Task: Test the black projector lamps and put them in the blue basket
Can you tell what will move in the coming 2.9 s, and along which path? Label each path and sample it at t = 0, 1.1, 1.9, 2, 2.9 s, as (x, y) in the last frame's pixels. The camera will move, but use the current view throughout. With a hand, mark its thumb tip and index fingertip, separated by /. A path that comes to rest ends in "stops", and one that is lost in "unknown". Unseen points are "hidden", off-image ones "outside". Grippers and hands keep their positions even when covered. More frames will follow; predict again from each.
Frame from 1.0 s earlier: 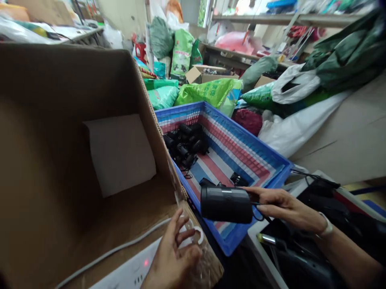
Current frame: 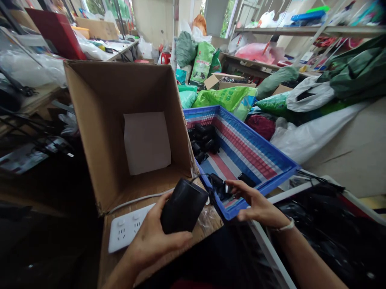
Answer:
black projector lamp: (184, 208) (154, 193) (162, 190) stops
left hand: (191, 234)/(181, 193) (164, 214)/(153, 185) (170, 204)/(153, 172) (170, 205)/(153, 171) (168, 205)/(148, 173)
right hand: (234, 218)/(224, 183) (188, 198)/(191, 201) (194, 198)/(193, 199) (193, 198)/(191, 198) (188, 203)/(187, 202)

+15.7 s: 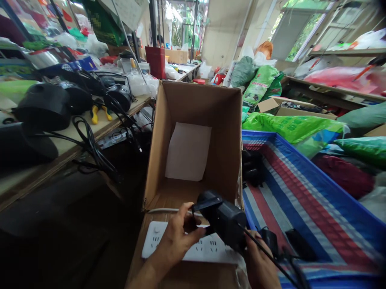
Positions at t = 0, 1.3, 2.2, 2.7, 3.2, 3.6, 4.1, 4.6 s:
black projector lamp: (222, 219) (261, 282) (252, 187) stops
black projector lamp: (270, 242) (270, 242) (270, 242) (275, 236) (285, 224) (284, 273) outside (197, 236)
left hand: (205, 229)/(199, 209) outside/(260, 238) unknown

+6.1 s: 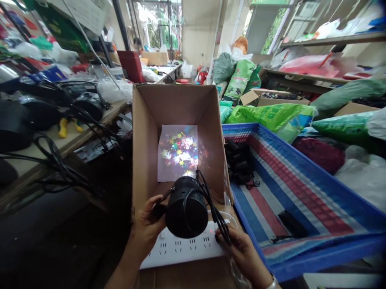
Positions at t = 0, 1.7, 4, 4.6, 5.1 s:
black projector lamp: (187, 207) (224, 245) (254, 186) hidden hidden
black projector lamp: (293, 224) (293, 224) (277, 209) (241, 252) (248, 247)
left hand: (174, 215)/(164, 197) (209, 272)/(205, 229) (247, 205)/(236, 203) (226, 214)/(233, 221) (233, 271)/(224, 229)
right hand: (219, 236)/(215, 239) (243, 277)/(232, 224) (362, 168)/(349, 180) outside/(287, 237) (270, 273)/(273, 239)

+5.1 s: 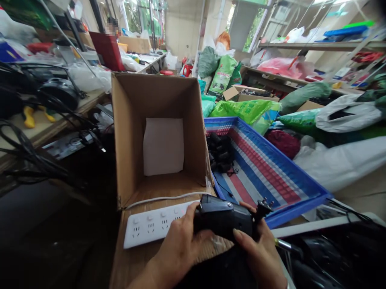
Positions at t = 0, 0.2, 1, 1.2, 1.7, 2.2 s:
black projector lamp: (224, 218) (219, 209) (176, 199) (184, 195) (179, 177) (180, 178)
left hand: (209, 230)/(203, 202) (212, 237)/(206, 212) (157, 220)/(149, 205) (166, 217)/(158, 206) (172, 204)/(159, 197) (167, 199)/(158, 191)
right hand: (235, 227)/(240, 206) (223, 216)/(235, 200) (216, 214)/(209, 203) (197, 244)/(187, 219) (189, 248)/(184, 240) (201, 208)/(199, 206)

